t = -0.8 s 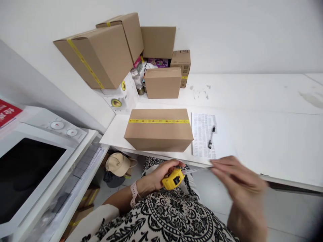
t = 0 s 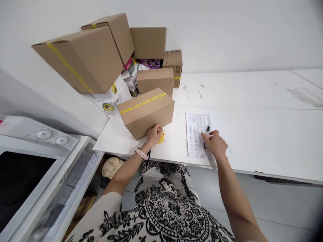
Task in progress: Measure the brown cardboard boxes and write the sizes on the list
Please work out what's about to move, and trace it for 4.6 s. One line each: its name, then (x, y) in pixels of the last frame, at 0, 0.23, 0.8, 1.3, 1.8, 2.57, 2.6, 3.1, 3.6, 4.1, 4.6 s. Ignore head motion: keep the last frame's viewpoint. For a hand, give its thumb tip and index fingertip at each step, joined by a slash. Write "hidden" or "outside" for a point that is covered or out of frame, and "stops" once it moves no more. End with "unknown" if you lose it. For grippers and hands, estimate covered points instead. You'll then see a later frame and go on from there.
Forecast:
black pen: (207, 136) (205, 136) (248, 133) (237, 132) (231, 129) (231, 130) (231, 130) (233, 130) stops
left hand: (161, 130)/(162, 130) (161, 127)/(163, 129) (197, 155)/(198, 144) (203, 132)/(207, 128) (206, 130)/(207, 132) stops
right hand: (203, 134)/(209, 135) (205, 136)/(204, 132) (246, 126)/(244, 129) (218, 125)/(221, 127) (214, 128)/(219, 132) stops

